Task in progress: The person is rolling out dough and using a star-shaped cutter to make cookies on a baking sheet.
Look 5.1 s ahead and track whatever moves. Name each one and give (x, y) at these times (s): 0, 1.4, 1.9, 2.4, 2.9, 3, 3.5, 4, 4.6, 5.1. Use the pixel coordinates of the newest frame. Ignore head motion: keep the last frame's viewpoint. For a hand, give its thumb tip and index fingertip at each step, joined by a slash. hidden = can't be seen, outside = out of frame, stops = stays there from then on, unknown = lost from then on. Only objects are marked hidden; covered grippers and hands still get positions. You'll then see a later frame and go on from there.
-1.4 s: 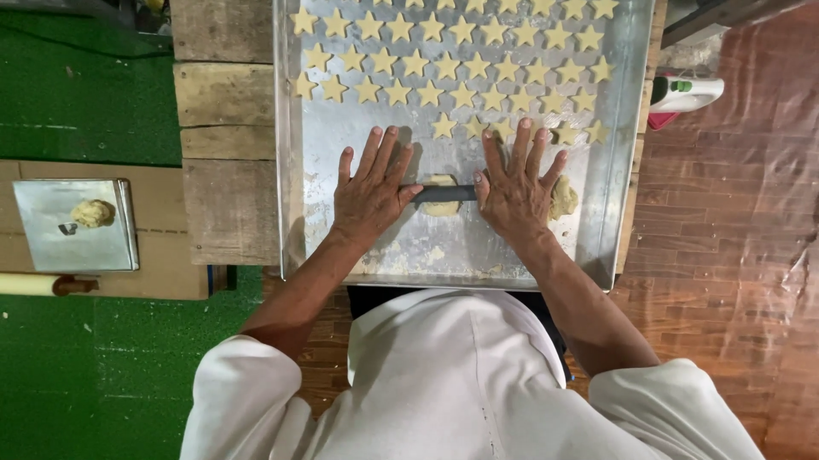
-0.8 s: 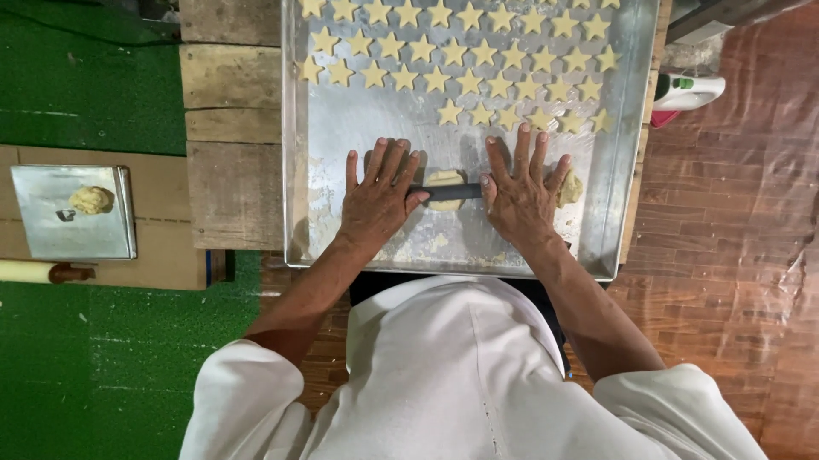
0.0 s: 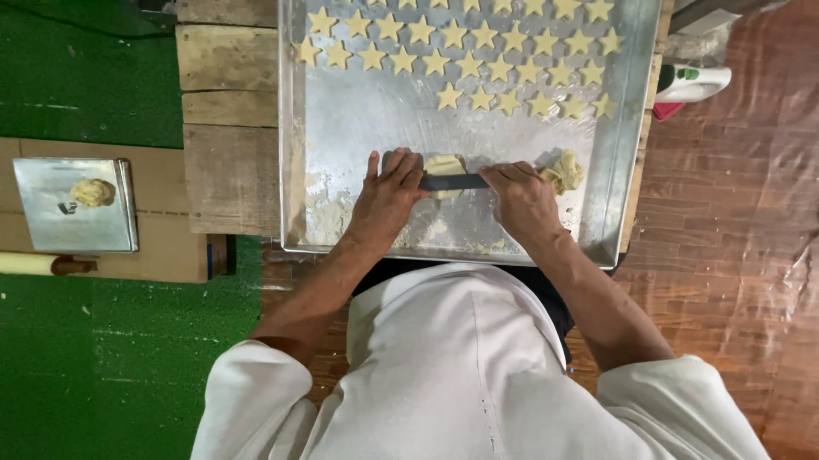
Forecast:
dark gray rolling pin: (453, 181) (454, 162) (449, 190) (520, 125) (578, 134) (571, 129) (466, 171) (453, 177) (459, 153) (461, 157)
flattened piece of dough: (444, 176) (446, 174) (447, 169) (443, 179) (451, 187) (459, 185) (444, 166) stops
left hand: (429, 192)/(420, 169) (431, 149)/(423, 114) (420, 216)/(434, 182) (413, 157)/(417, 133) (448, 178)/(446, 176) (445, 175)/(444, 170) (412, 160)/(403, 145) (411, 162)/(394, 163) (406, 121)/(416, 80) (408, 131)/(413, 89)
right hand: (497, 186)/(482, 177) (486, 151)/(488, 109) (501, 208)/(480, 186) (541, 191)/(534, 174) (550, 191)/(560, 177) (550, 188)/(563, 171) (503, 186)/(493, 167) (474, 180)/(476, 147) (489, 129)/(491, 75) (486, 130)/(494, 80)

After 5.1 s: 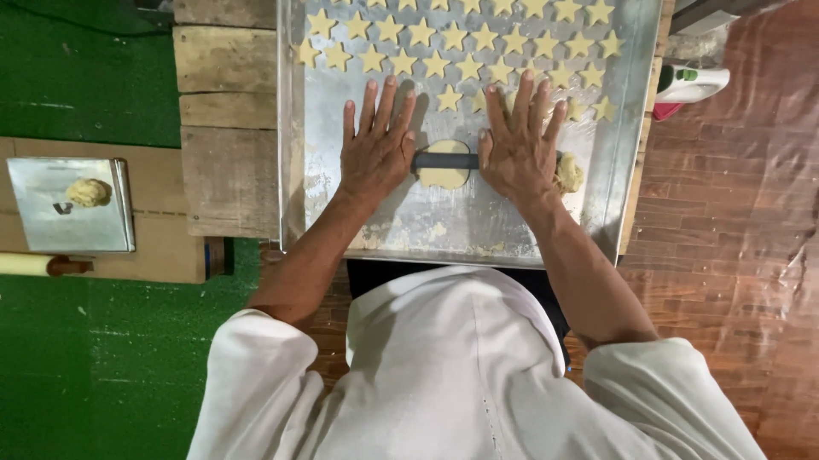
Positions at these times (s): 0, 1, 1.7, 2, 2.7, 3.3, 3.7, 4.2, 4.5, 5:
dark gray rolling pin: (461, 161) (456, 190) (455, 144) (456, 153) (454, 154) (454, 192) (490, 155) (547, 155) (482, 145) (457, 155)
flattened piece of dough: (444, 165) (444, 171) (442, 169) (442, 169) (442, 173) (440, 169) (444, 174) (452, 176) (452, 185) (436, 177)
left hand: (407, 135)/(412, 94) (419, 190)/(412, 155) (409, 90)/(403, 45) (411, 112)/(405, 70) (415, 105)/(407, 64) (417, 188)/(408, 150) (397, 131)/(399, 110) (456, 156)/(451, 154) (442, 166)/(442, 164) (400, 147)/(397, 126)
right hand: (485, 134)/(493, 85) (484, 183)/(489, 143) (492, 91)/(506, 35) (484, 109)/(499, 59) (492, 106)/(503, 62) (472, 188)/(485, 148) (522, 193)/(525, 175) (510, 189)/(517, 178) (459, 192)/(468, 187) (476, 178)/(486, 163)

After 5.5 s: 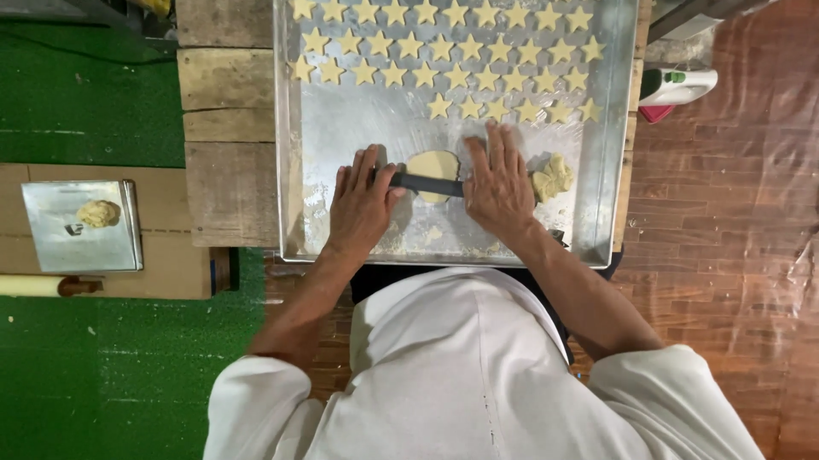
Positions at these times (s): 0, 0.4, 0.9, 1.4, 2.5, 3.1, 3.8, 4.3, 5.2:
dark gray rolling pin: (438, 187) (449, 160) (430, 184) (427, 183) (456, 227) (442, 214) (442, 214) (442, 214) (435, 175)
metal star-shaped cookie cutter: (557, 239) (557, 239) (557, 239) hidden hidden (543, 203) (423, 161) stops
left hand: (403, 187)/(393, 163) (419, 125)/(410, 80) (387, 188)/(394, 165) (396, 195)/(379, 166) (410, 227)/(406, 208) (414, 187)/(414, 168) (408, 180)/(411, 160) (406, 185)/(413, 160) (381, 189)/(386, 171)
right hand: (477, 172)/(467, 143) (483, 124)/(500, 84) (454, 169)/(462, 134) (463, 172)/(460, 142) (531, 237)/(529, 220) (542, 214)/(536, 190) (435, 176)/(439, 135) (428, 175)/(434, 132) (490, 181)/(482, 166)

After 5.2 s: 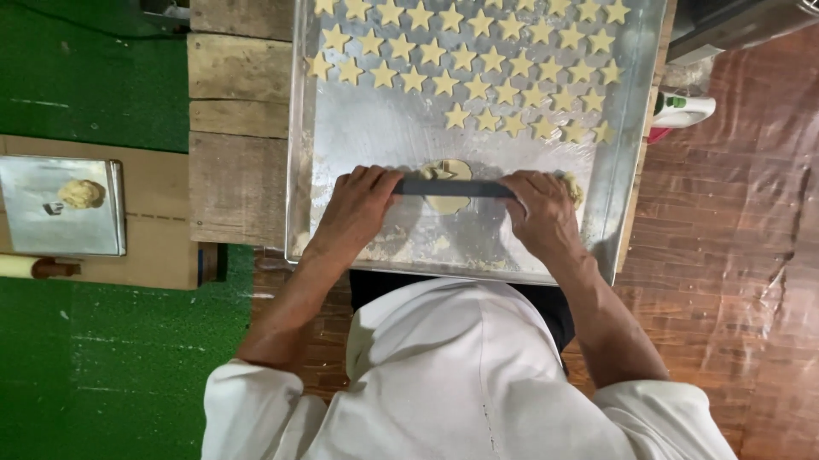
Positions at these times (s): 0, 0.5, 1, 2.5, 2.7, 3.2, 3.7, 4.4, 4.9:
dark gray rolling pin: (453, 188) (454, 176) (453, 164) (462, 255) stops
metal star-shaped cookie cutter: (442, 172) (442, 172) (442, 172) (438, 174) (438, 175) (468, 184) (463, 180) (461, 188) (455, 190)
left hand: (395, 196)/(401, 178) (402, 183)/(403, 170) (409, 157)/(392, 161) (422, 233)/(417, 224) (424, 231)/(419, 223) stops
right hand: (504, 196)/(498, 181) (504, 180)/(495, 169) (511, 169)/(493, 160) (455, 179)/(451, 178) (454, 168)/(452, 174) (484, 184)/(478, 187) (478, 185)/(470, 184) (476, 192)/(467, 194) (469, 196)/(462, 197)

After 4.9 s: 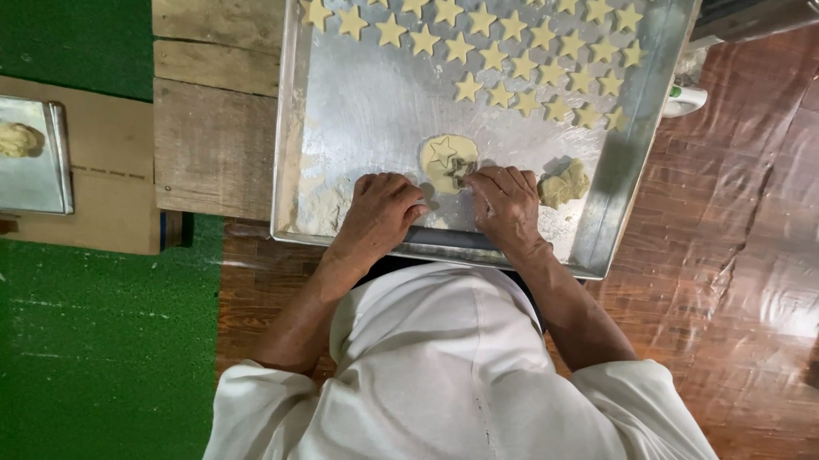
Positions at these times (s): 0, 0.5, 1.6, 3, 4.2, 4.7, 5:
dark gray rolling pin: (463, 239) (463, 239) (463, 236) (470, 165) (475, 154) (474, 247) (478, 259)
left hand: (425, 208)/(419, 200) (425, 207)/(420, 199) (419, 244)/(408, 230) (424, 147)/(401, 156) (426, 158)/(423, 138) (420, 230)/(416, 214) (419, 176)/(421, 163)
right hand: (474, 178)/(467, 179) (469, 177)/(462, 179) (490, 245)/(495, 230) (495, 163)/(497, 161) (498, 170)/(497, 146) (494, 230)/(487, 207) (466, 182)/(462, 156)

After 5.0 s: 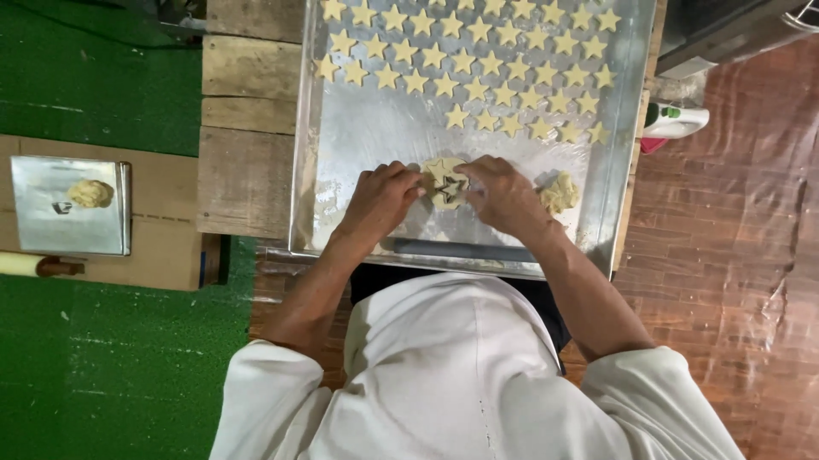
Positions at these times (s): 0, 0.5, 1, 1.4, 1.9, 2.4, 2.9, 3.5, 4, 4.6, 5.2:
flattened piece of dough: (444, 183) (444, 183) (445, 181) (446, 185) (448, 187) (455, 187) (457, 220) (476, 235) (492, 228) stops
metal star-shaped cookie cutter: (450, 188) (493, 214) (505, 226) (515, 235) stops
left hand: (420, 193)/(422, 183) (418, 179)/(421, 168) (426, 166)/(433, 161) (433, 163)/(437, 162) (438, 169)/(441, 173) (431, 183)/(435, 177) (423, 207)/(429, 196) (432, 216)/(437, 202) (417, 169)/(434, 161) (422, 171)/(434, 171) (428, 155)/(427, 142)
right hand: (462, 197)/(456, 173) (497, 223)/(497, 201) (458, 169)/(456, 158) (456, 167)/(451, 164) (464, 174)/(457, 168) (473, 177)/(468, 167) (493, 210)/(484, 194) (551, 193)/(544, 182) (599, 199)/(563, 208) (751, 364)/(661, 326) (595, 260)/(550, 230)

